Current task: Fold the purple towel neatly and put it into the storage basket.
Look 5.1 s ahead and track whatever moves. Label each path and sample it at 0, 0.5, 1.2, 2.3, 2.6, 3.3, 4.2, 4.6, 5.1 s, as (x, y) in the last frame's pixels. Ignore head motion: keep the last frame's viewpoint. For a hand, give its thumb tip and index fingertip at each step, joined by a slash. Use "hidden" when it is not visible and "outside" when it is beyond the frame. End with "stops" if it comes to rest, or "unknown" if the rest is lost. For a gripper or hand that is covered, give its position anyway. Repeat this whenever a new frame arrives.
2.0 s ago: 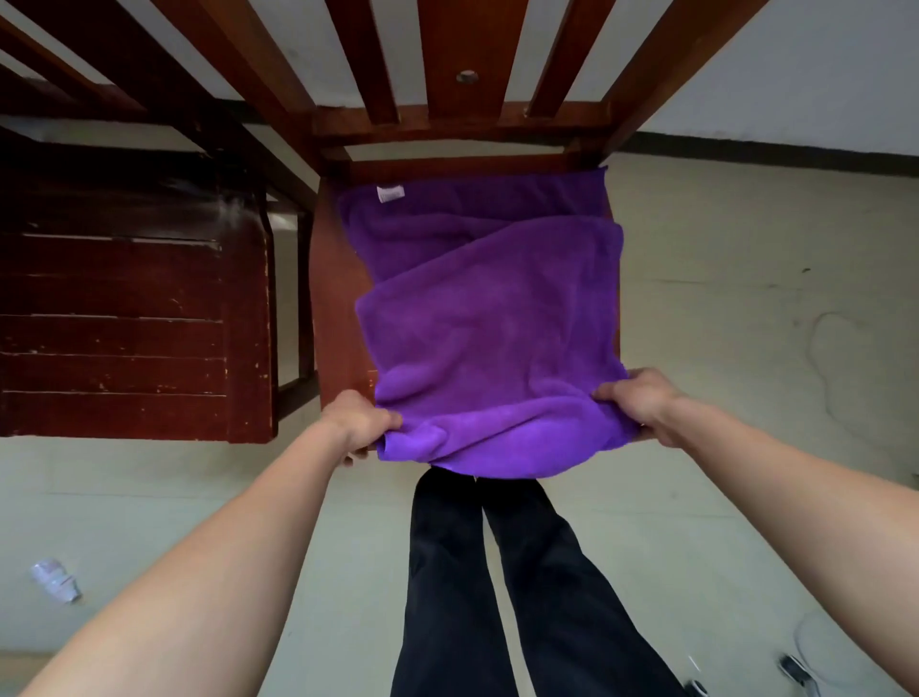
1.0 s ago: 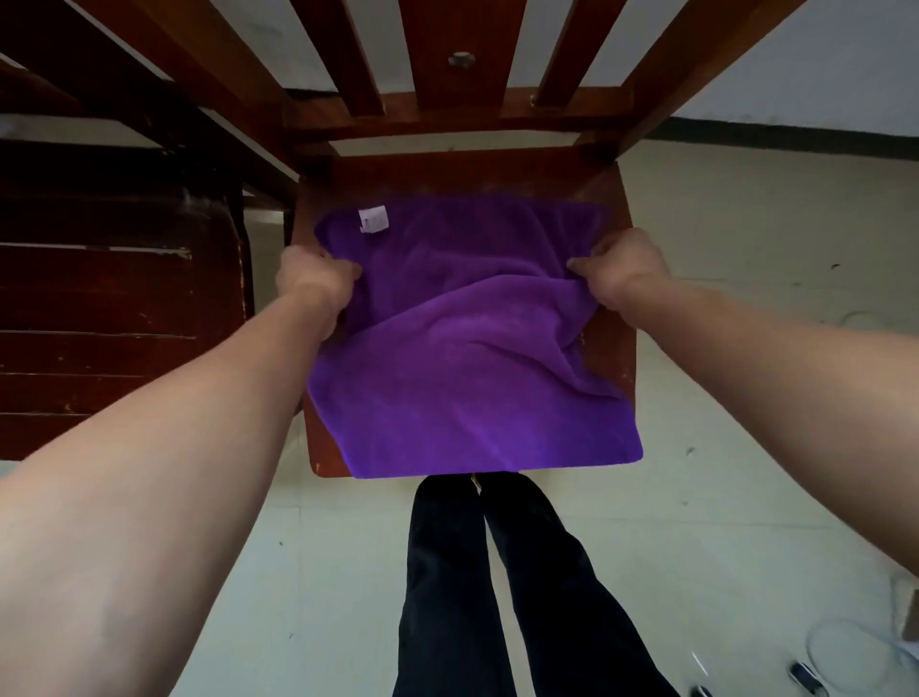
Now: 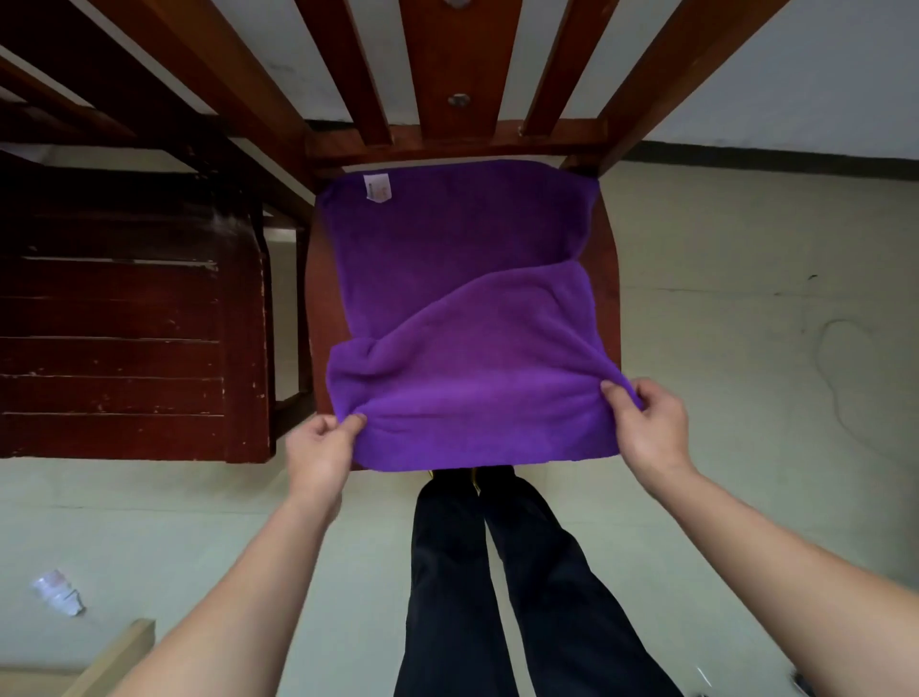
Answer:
purple towel: (470, 319) (469, 319) (482, 340) (464, 662) (455, 672) (458, 501) (454, 352) stops
left hand: (363, 420)/(347, 438) (380, 334)/(347, 344) (379, 483)/(362, 486) outside outside (272, 544)/(276, 537) (317, 234)/(323, 227) (323, 220)/(317, 212) (351, 325)/(340, 333)
right hand: (605, 382)/(617, 415) (582, 310)/(604, 305) (626, 428)/(635, 445) outside outside (644, 502)/(643, 484) (574, 222)/(574, 220) (580, 225)/(587, 226) (560, 326)/(551, 324)

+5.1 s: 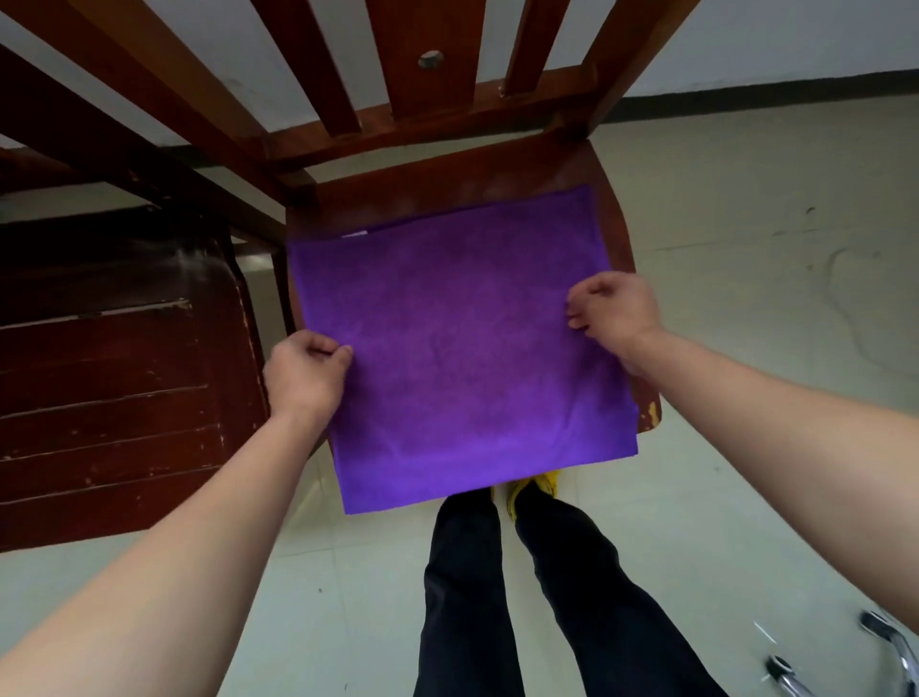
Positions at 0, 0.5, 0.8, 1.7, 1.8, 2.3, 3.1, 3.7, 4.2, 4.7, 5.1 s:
purple towel: (462, 348) (464, 347) (469, 339) (463, 336) (461, 336) (466, 342) (462, 348) (483, 403) (495, 449) (473, 373) (460, 356)
left hand: (350, 345)/(340, 354) (372, 501)/(356, 508) (336, 420)/(327, 449) (348, 460)/(336, 464) (353, 458)/(342, 463) (344, 464)/(331, 465) (396, 521)/(388, 512) (378, 565)/(372, 564) (317, 568)/(312, 573) (286, 332)/(293, 332) (380, 313)/(385, 310)
right hand: (576, 306)/(567, 305) (606, 454)/(626, 463) (620, 351)/(647, 378) (627, 383)/(632, 388) (620, 373)/(633, 373) (625, 391)/(646, 401) (596, 468)/(598, 459) (642, 503)/(658, 496) (706, 457)/(710, 459) (633, 249)/(632, 264) (500, 292)/(495, 288)

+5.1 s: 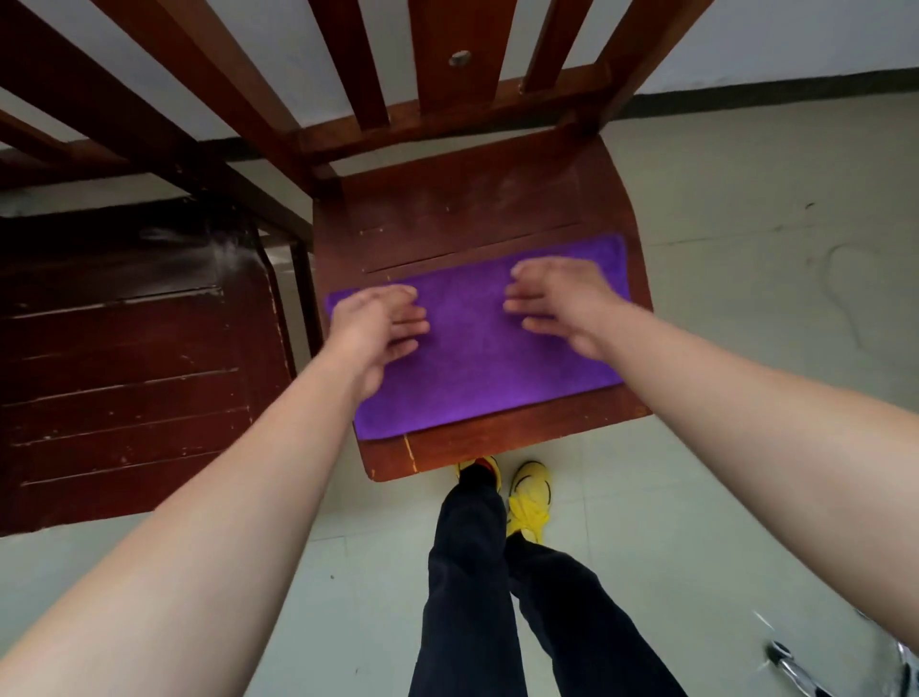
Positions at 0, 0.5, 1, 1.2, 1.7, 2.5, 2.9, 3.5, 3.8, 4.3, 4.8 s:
purple towel: (478, 338) (478, 338) (491, 336) (495, 335) (494, 345) (466, 348) (466, 348) (470, 349) (517, 338) (497, 362) (503, 372)
left hand: (404, 295)/(408, 291) (406, 397)/(415, 395) (411, 405)/(402, 334) (416, 411)/(418, 313) (389, 384)/(376, 331) (433, 389)/(435, 303) (423, 397)/(429, 302) (464, 338)/(472, 330) (485, 243)/(474, 272) (450, 331)/(448, 296) (447, 347)/(461, 328)
right hand: (516, 275)/(512, 271) (554, 344)/(551, 346) (582, 303)/(612, 310) (582, 321)/(595, 311) (537, 321)/(561, 266) (491, 271)/(484, 269) (501, 374)/(495, 377) (491, 386)/(538, 360) (577, 363)/(593, 340) (533, 438)/(533, 419) (513, 436)/(521, 432)

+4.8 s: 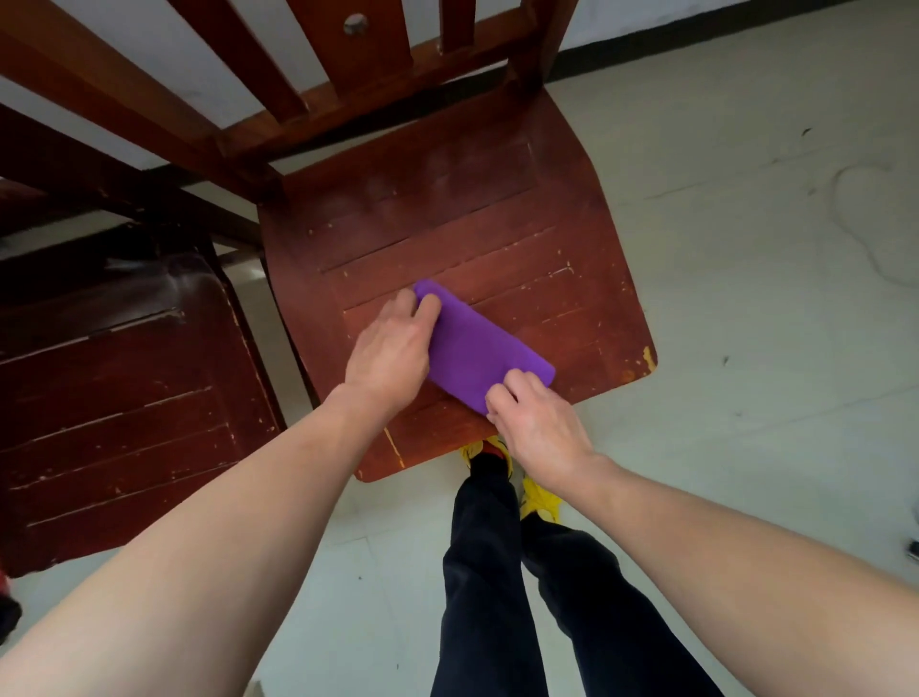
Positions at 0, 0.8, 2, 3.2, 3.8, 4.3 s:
purple towel: (477, 352) (479, 414) outside outside outside outside
left hand: (413, 335)/(426, 313) (430, 390)/(452, 358) outside outside outside outside
right hand: (497, 417)/(503, 412) (503, 448)/(521, 413) outside outside outside outside

